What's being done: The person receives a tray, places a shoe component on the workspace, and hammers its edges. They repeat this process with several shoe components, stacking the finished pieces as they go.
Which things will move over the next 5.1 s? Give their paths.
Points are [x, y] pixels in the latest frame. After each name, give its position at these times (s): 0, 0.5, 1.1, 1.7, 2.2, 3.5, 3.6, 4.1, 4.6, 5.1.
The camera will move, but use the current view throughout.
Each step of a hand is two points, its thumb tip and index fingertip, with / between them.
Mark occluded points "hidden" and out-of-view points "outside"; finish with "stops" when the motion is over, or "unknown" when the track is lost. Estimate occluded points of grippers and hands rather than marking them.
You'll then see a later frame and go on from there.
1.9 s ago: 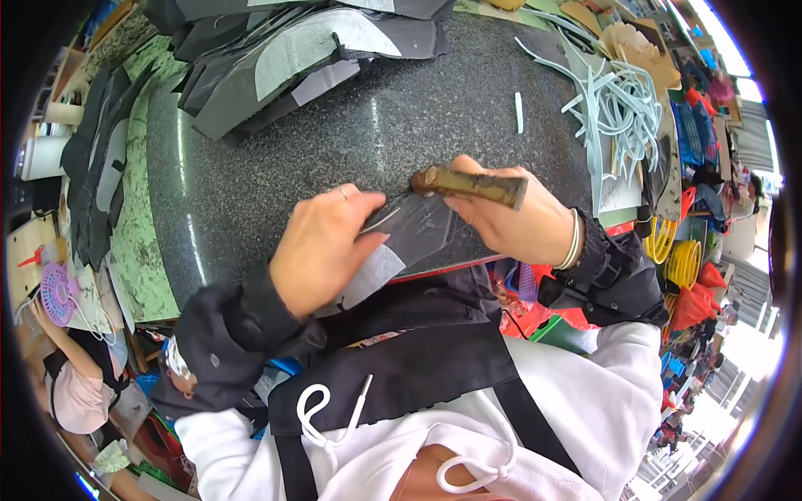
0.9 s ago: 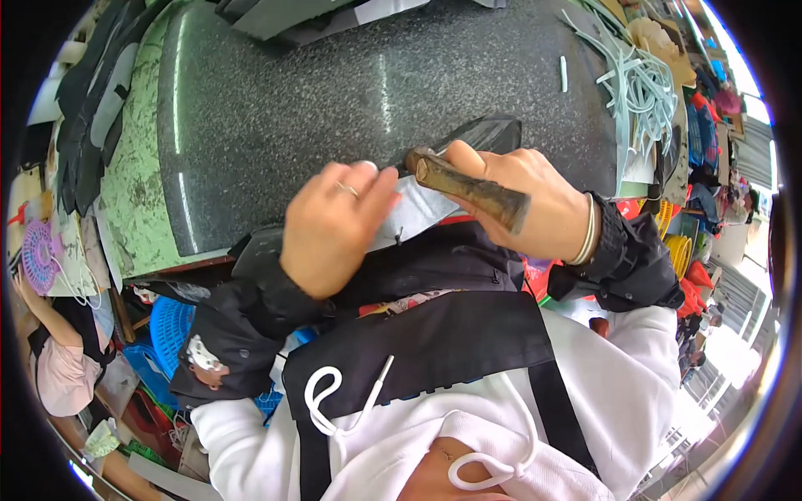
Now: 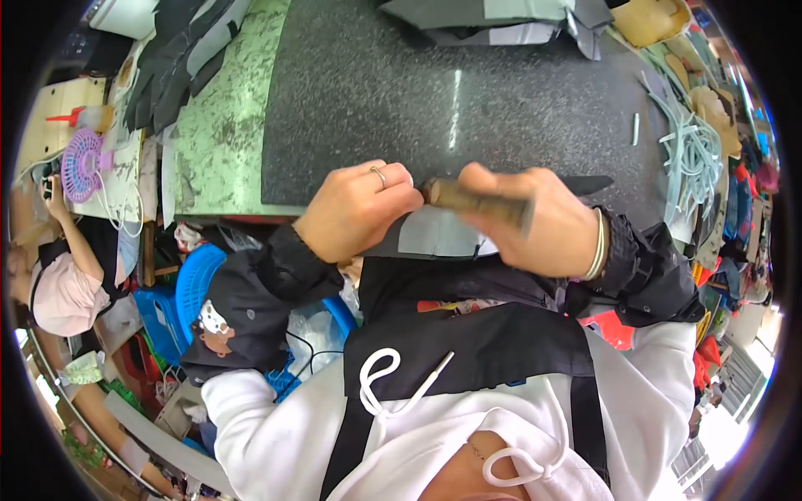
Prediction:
hammer with wooden handle: [479, 204] [532, 184] [502, 173] [655, 77] outside [576, 240] [578, 243] [588, 183] [579, 203] [543, 222]
black shoe piece with gray patch: [439, 230] [514, 203] [507, 200] [527, 137] [174, 26] stops
black shoe piece with gray patch: [520, 9] [520, 9] [520, 9] [520, 9] [520, 9] [472, 218] [468, 221] [483, 222] [482, 228] [473, 224]
left hand: [410, 207]/[426, 195] [430, 195]/[443, 182] [402, 209]/[403, 188] [455, 148]/[480, 110] outside [534, 167]/[537, 151] [534, 171]/[535, 158] [510, 191]/[527, 170] [487, 208]/[501, 181] [454, 211]/[461, 196]
right hand: [485, 207]/[469, 185] [520, 200]/[511, 177] [483, 191]/[484, 173] [629, 87]/[623, 86] outside [564, 243]/[568, 224] [569, 243]/[574, 221] [580, 198]/[575, 177] [568, 209]/[560, 182] [539, 216]/[536, 187]

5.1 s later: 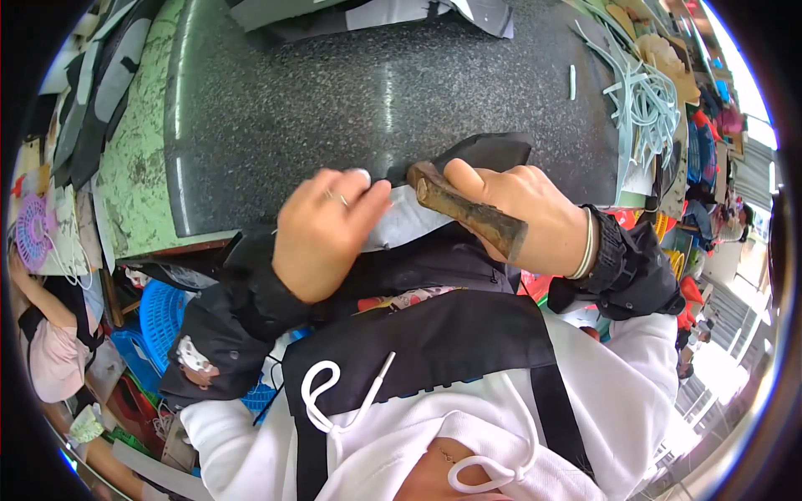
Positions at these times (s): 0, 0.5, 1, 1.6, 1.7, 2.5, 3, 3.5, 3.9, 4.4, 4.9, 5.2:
hammer with wooden handle: [466, 209] [531, 125] [492, 159] [431, 163] [413, 187] [361, 170] [558, 31] outside outside outside outside [546, 192]
black shoe piece with gray patch: [395, 219] [463, 185] [435, 198] [422, 198] [428, 189] [414, 194] [416, 143] [148, 84] stops
black shoe piece with gray patch: [345, 4] [345, 4] [345, 4] [345, 4] [345, 4] [345, 4] [345, 4] [359, 8] [331, 22] [369, 175] [376, 171] [385, 187]
left hand: [369, 209]/[373, 193] [423, 177]/[428, 162] [384, 192]/[395, 171] [313, 206]/[333, 186] [310, 206]/[329, 187] [289, 224]/[285, 206] [364, 171]/[373, 128] [405, 23]/outside outside [401, 198]/[429, 150] [421, 229]/[424, 163] [481, 142]/[473, 111]
right hand: [462, 202]/[454, 171] [492, 167]/[483, 144] [480, 185]/[470, 166] [420, 206]/[397, 172] [405, 208]/[385, 177] [356, 212]/[337, 193] [529, 59]/[524, 61] outside outside outside outside [536, 198]/[527, 178]

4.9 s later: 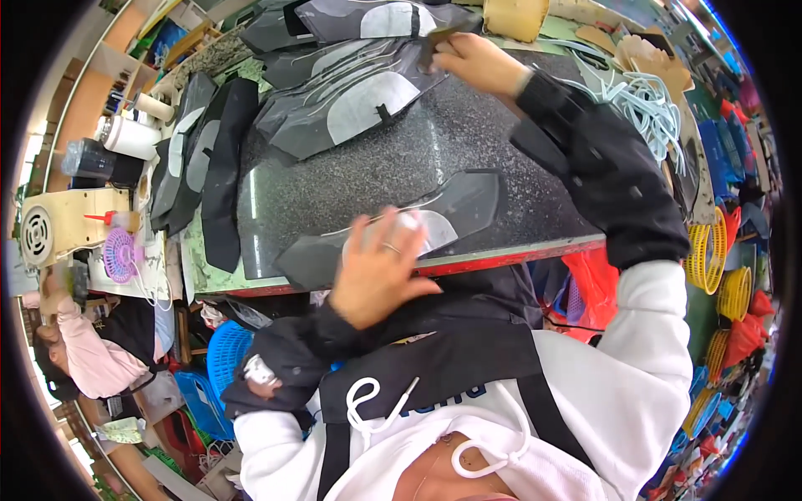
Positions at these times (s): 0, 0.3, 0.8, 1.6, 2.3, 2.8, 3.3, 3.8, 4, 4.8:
hammer with wooden handle: [439, 44] [518, 225] [506, 181] [474, 212] [421, 237] [468, 199] [440, 193] [411, 220] [407, 239] [562, 61]
black shoe piece with gray patch: [401, 235] [408, 240] [416, 247] [412, 247] [393, 265] [438, 236] [441, 240] [442, 237] [438, 239] [172, 151]
left hand: [414, 272]/[403, 218] [457, 196]/[449, 172] [448, 200]/[453, 191] [408, 235]/[414, 220] [351, 257]/[362, 234] [403, 229]/[407, 214] [371, 251]/[381, 238] [355, 256]/[363, 241] [349, 262]/[343, 245] [169, 192]/[166, 167]
right hand: [440, 63]/[438, 67] [509, 233]/[498, 217] [502, 195]/[492, 180] [471, 214]/[458, 197] [423, 242]/[403, 224] [467, 212]/[453, 198] [429, 220]/[416, 199] [402, 244]/[394, 230] [400, 251]/[392, 239] [543, 71]/[546, 78]

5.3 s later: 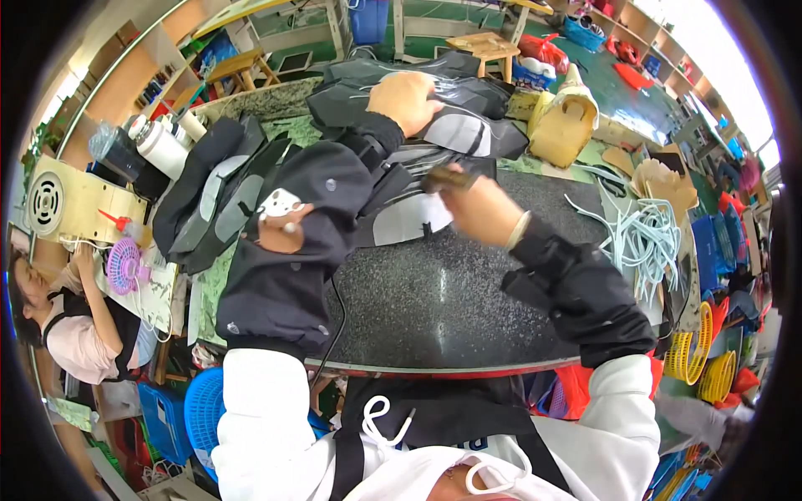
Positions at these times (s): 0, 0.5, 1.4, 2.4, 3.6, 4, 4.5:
hammer with wooden handle: [449, 179] [570, 173] [505, 291] [464, 309] [520, 282] [478, 311] [452, 324]
black shoe piece with gray patch: [454, 133] [466, 305] [407, 348] [397, 348] [397, 353] [405, 355] [408, 351]
left hand: [443, 104]/[431, 80] [396, 319]/[387, 327] [452, 312]/[451, 298] [422, 345]/[415, 316] [430, 332]/[439, 309] [421, 335]/[434, 314] [413, 341]/[413, 327]
right hand: [445, 196]/[440, 188] [563, 187]/[560, 184] [498, 307]/[491, 293] [449, 328]/[460, 301] [499, 313]/[491, 297] [476, 316]/[465, 299] [459, 335]/[440, 316]

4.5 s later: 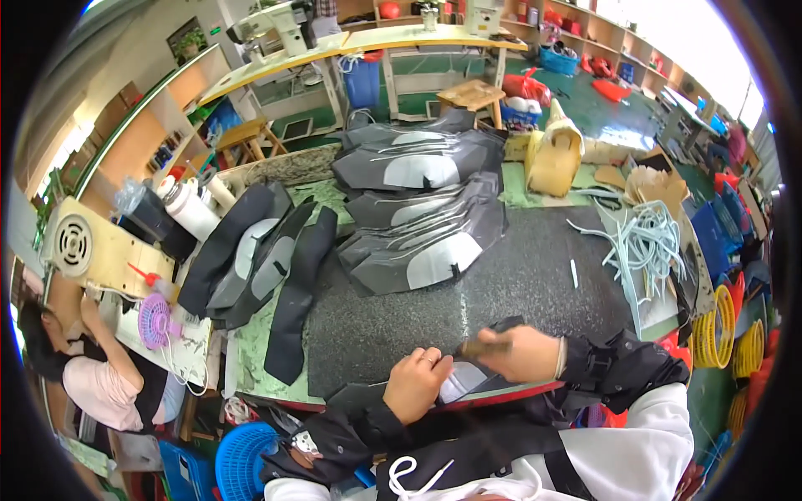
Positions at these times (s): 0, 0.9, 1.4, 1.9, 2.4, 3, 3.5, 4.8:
hammer with wooden handle: [484, 348] [506, 315] [515, 345] [484, 371] [464, 365] [456, 340] [616, 264] [537, 306]
black shoe piece with gray patch: [445, 382] [486, 371] [495, 370] [485, 376] [479, 375] [475, 368] [259, 252] [265, 293]
black shoe piece with gray patch: [442, 259] [442, 259] [442, 259] [442, 259] [442, 259] [442, 259] [442, 259] [434, 375]
left hand: [449, 371]/[448, 358] [465, 358]/[463, 354] [467, 367]/[474, 355] [428, 375]/[435, 369] [411, 384]/[410, 374] [418, 391]/[414, 371] [262, 288]/[258, 270] [412, 372]/[403, 358]
right hand: [491, 357]/[471, 343] [502, 345]/[495, 339] [518, 348]/[512, 339] [486, 375]/[476, 357] [458, 384]/[454, 371] [444, 362]/[439, 350] [605, 271]/[601, 268] [522, 326]/[505, 313]

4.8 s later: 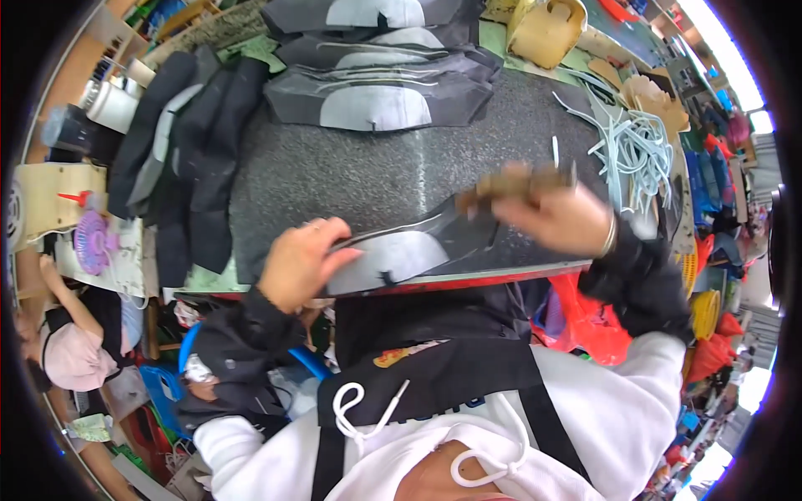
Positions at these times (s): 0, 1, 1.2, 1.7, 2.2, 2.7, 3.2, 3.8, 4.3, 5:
hammer with wooden handle: [516, 187] [511, 200] [498, 207] [477, 218] [442, 247] [395, 273] [518, 196] [455, 238] [423, 260] [578, 83]
black shoe piece with gray patch: [382, 257] [384, 265] [382, 263] [390, 267] [374, 277] [372, 290] [468, 245] [460, 255] [448, 248] [176, 127]
left hand: [356, 252]/[345, 234] [426, 253]/[440, 229] [423, 252]/[436, 228] [386, 258]/[387, 241] [370, 264]/[371, 249] [343, 274]/[348, 267] [414, 261]/[418, 248] [376, 270]/[385, 255] [374, 275]/[371, 258] [154, 190]/[154, 160]
right hand: [495, 207]/[475, 187] [493, 220]/[482, 202] [483, 236]/[471, 220] [465, 251]/[452, 232] [437, 264]/[418, 249] [406, 262]/[380, 248] [495, 241]/[485, 225] [439, 259]/[425, 241] [415, 267]/[407, 250] [540, 99]/[544, 87]

